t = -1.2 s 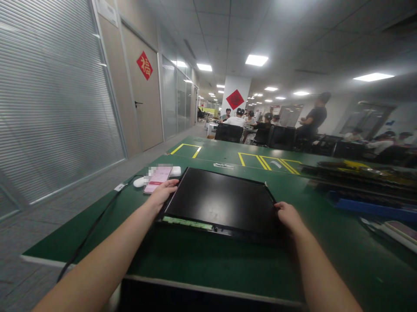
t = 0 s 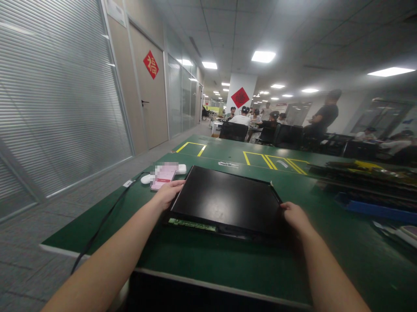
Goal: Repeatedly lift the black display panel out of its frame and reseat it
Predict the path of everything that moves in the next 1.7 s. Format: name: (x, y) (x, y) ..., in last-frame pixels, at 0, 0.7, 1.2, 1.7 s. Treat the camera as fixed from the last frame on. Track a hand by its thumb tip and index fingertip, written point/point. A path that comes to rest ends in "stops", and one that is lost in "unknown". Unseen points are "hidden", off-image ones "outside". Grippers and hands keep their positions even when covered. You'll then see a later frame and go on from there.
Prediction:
left hand: (189, 186)/(189, 182) (190, 184)/(193, 177) stops

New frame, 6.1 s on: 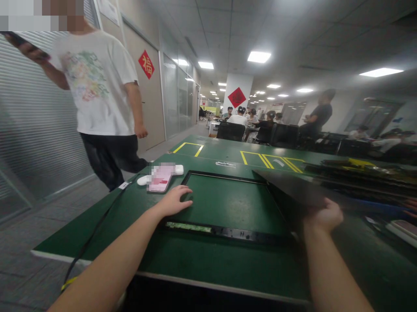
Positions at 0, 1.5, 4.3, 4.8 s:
black display panel: (291, 191) (295, 194) (232, 188) (220, 188)
left hand: (193, 202)/(194, 194) (192, 203)/(193, 195) (179, 180)/(182, 175) (175, 178)/(180, 169)
right hand: (323, 201)/(326, 198) (308, 208)/(315, 206) unknown

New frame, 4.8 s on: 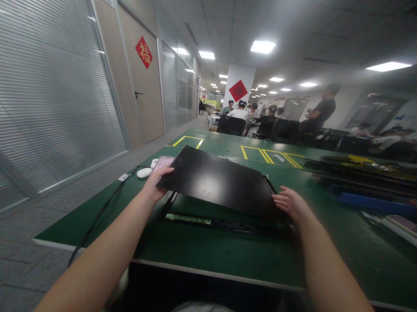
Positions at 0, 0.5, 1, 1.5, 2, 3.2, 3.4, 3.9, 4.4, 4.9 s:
black display panel: (220, 181) (221, 182) (223, 185) (223, 185) (225, 187) (226, 190) (226, 189) (225, 190) (226, 192) (226, 194)
left hand: (175, 171)/(180, 162) (180, 175)/(182, 166) (183, 179)/(183, 170) (186, 180)/(185, 170) (188, 181)/(187, 172) (190, 181)/(188, 174) (190, 181)/(188, 174) (191, 182)/(190, 174) (188, 185)/(188, 181) (186, 189)/(185, 185)
right hand: (279, 194)/(279, 187) (281, 194)/(283, 190) (282, 195)/(284, 192) (284, 196)/(285, 192) (285, 197)/(286, 193) (282, 198)/(280, 198) stops

